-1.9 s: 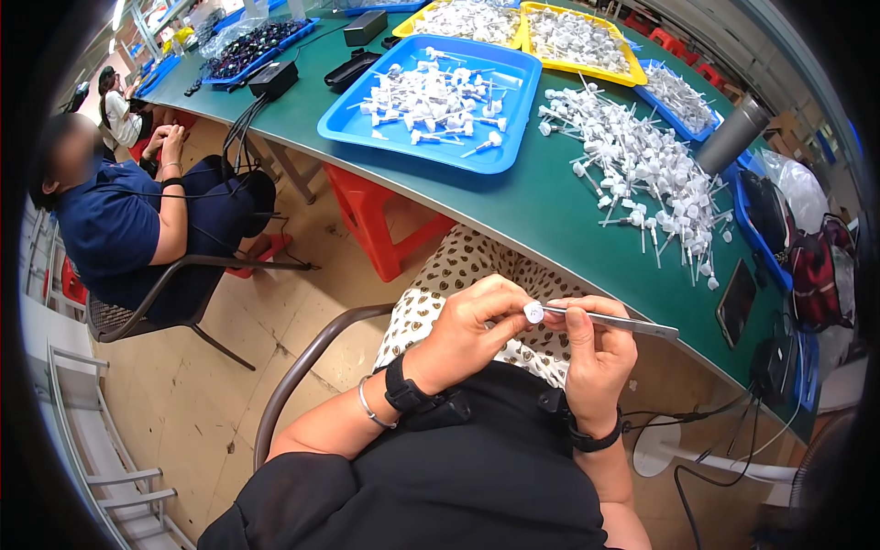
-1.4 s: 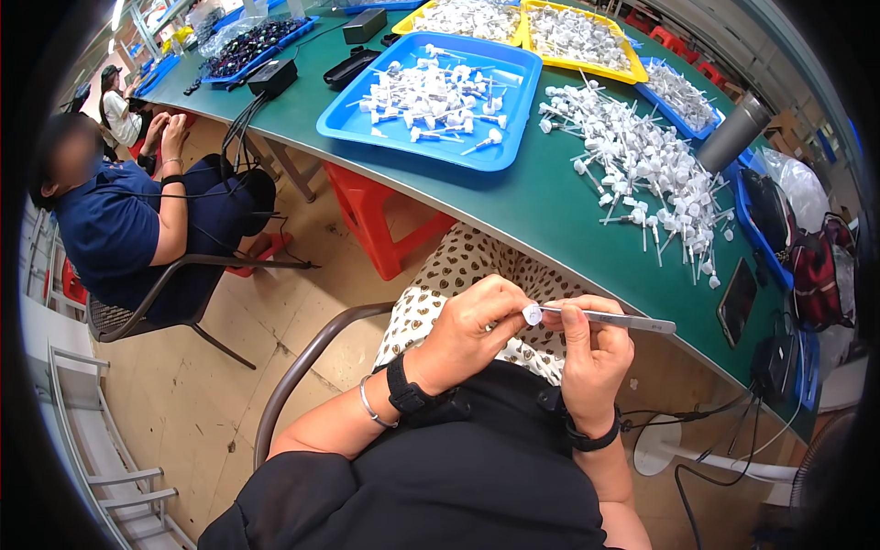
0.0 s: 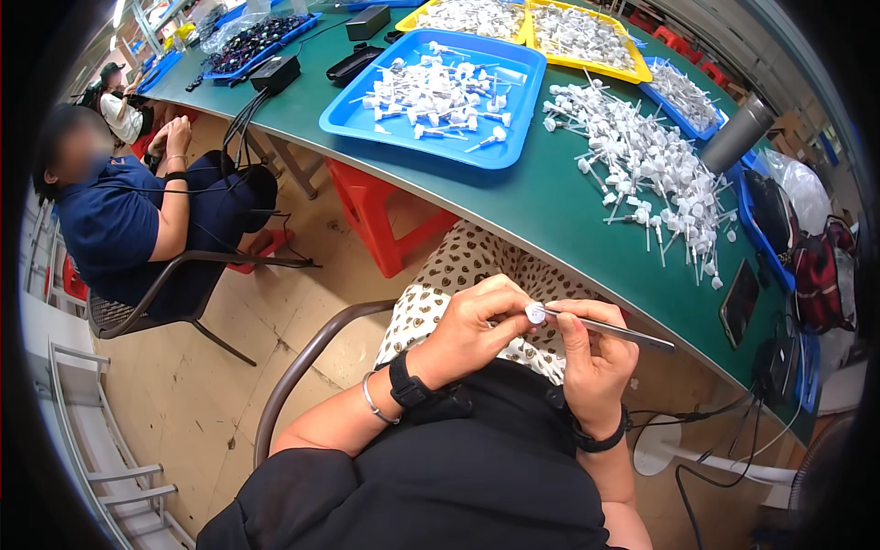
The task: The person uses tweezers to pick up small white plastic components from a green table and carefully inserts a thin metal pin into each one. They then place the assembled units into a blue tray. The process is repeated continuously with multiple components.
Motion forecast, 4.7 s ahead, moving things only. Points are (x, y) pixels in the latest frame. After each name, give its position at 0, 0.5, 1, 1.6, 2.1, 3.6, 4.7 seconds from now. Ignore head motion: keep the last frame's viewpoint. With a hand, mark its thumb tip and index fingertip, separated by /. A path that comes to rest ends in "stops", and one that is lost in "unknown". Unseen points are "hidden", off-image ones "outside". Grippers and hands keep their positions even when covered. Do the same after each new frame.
metal tweezers: (610, 330) (607, 324) (607, 323) (602, 325) (609, 324) (687, 327) (614, 321)
white plastic stemmed component: hidden hidden hidden hidden hidden (626, 48) (540, 308)
left hand: (535, 320)/(539, 313) (529, 321)/(537, 316) (527, 320)/(536, 315) (533, 328)/(536, 320) (529, 320)/(534, 312) (637, 67)/(624, 76) (538, 314)/(541, 303)
right hand: (560, 315)/(563, 308) (558, 314)/(559, 310) (556, 313)/(558, 309) (552, 316)/(556, 312) (560, 312)/(563, 304) (672, 310)/(665, 294) (567, 308)/(569, 300)

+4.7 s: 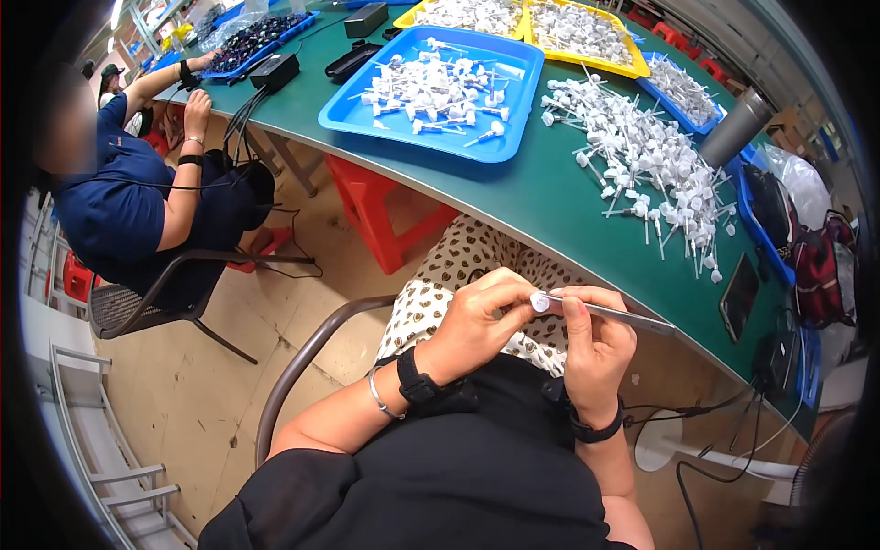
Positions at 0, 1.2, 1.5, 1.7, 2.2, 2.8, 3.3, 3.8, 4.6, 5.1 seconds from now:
metal tweezers: (613, 313) (613, 311) (605, 317) (611, 303) (617, 312) (628, 313) (633, 309) (636, 307) stops
white plastic stemmed component: (539, 301) (539, 302) (537, 306) (535, 312) (532, 301) (527, 286) (524, 283) (520, 250) (526, 257) hidden
left hand: (538, 307)/(541, 296) (537, 309)/(539, 299) (534, 312)/(539, 302) (532, 316)/(537, 307) (530, 309)/(538, 302) (523, 295)/(533, 287) (522, 292)/(531, 282) (517, 264)/(527, 251) (531, 272)/(539, 248) (411, 78)/(406, 43)
right hand: (566, 300)/(568, 293) (571, 297)/(569, 294) (561, 303)/(560, 300) (565, 302)/(561, 297) (577, 304)/(578, 291) (595, 302)/(593, 290) (602, 300)/(601, 286) (605, 297)/(603, 286) (615, 291)/(610, 281) (613, 295)/(613, 284)

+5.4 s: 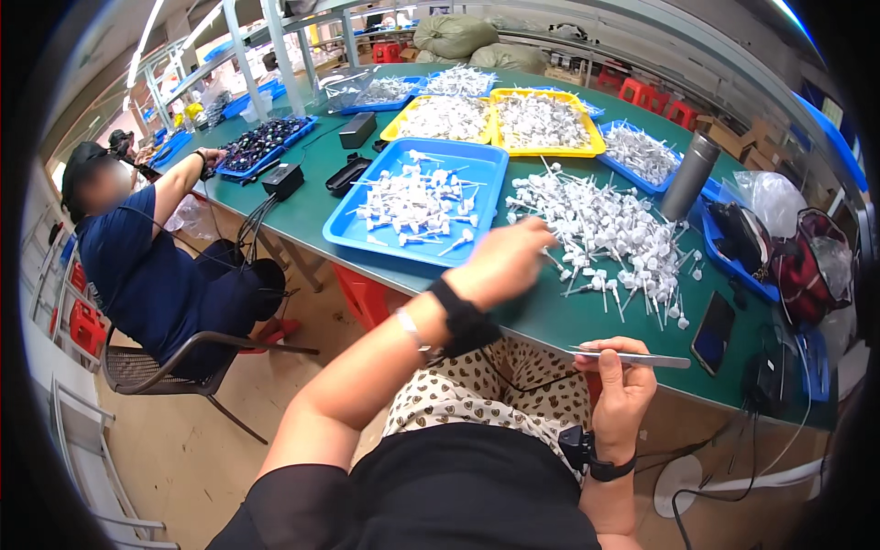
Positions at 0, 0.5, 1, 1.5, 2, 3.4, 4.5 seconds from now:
metal tweezers: (630, 357) (641, 354) (599, 365) (571, 380) stops
white plastic stemmed component: hidden hidden (515, 350) (505, 372) (506, 380) stops
left hand: (538, 258)/(546, 247) (553, 270)/(555, 268) (511, 358)/(519, 351) (504, 379)/(508, 374) (502, 382)/(505, 374) stops
right hand: (606, 352)/(603, 344) (625, 346)/(616, 337) (579, 360)/(575, 350) (536, 377)/(536, 365) (533, 374)/(533, 365) stops

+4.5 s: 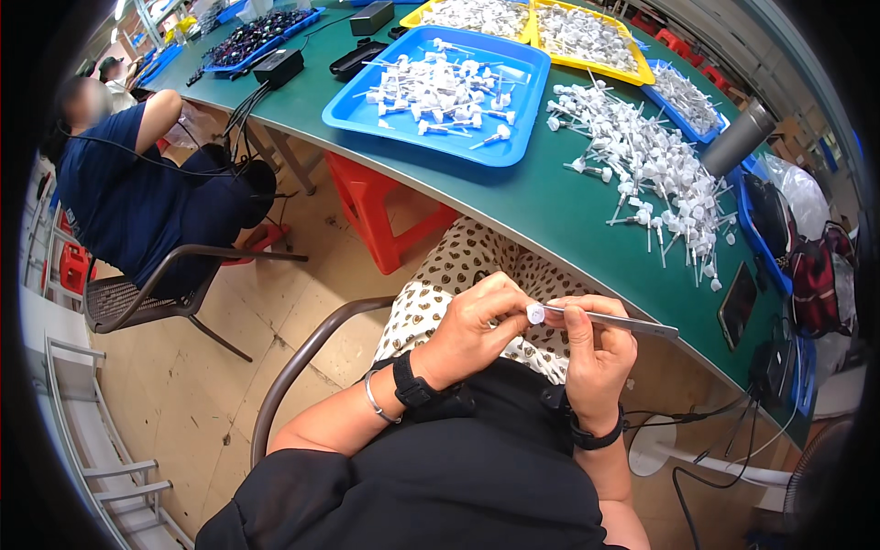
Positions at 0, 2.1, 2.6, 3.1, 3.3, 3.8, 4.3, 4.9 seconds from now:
metal tweezers: (612, 320) (612, 321) (608, 323) (610, 319) (636, 315) (680, 317) (692, 318) (639, 320)
white plastic stemmed component: (535, 313) (537, 314) (536, 315) (530, 309) (527, 297) hidden hidden hidden
left hand: (526, 315)/(535, 310) (529, 318)/(535, 311) (527, 319)/(534, 314) (527, 318)/(532, 310) (522, 299)/(530, 294) (554, 153)/(570, 139) (598, 171)/(599, 169) (541, 302)/(542, 292)
right hand: (571, 310)/(568, 302) (565, 308)/(566, 304) (561, 310)/(562, 307) (566, 310)/(568, 301) (605, 302)/(605, 291) (658, 304)/(656, 290) (676, 304)/(671, 289) (613, 309)/(613, 293)

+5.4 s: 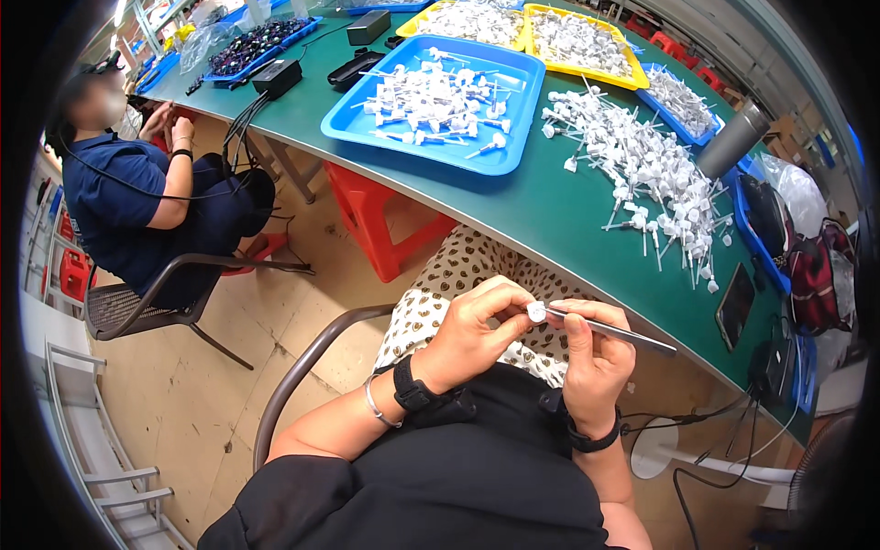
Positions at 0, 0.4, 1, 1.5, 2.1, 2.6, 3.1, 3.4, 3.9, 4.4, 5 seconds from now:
right hand: (570, 318)/(570, 308) (563, 317)/(564, 309) (565, 322)/(566, 313) (555, 323)/(568, 309) (556, 318)/(564, 309) (553, 320)/(562, 310) (545, 322)/(556, 314) (548, 319)/(558, 309) stops

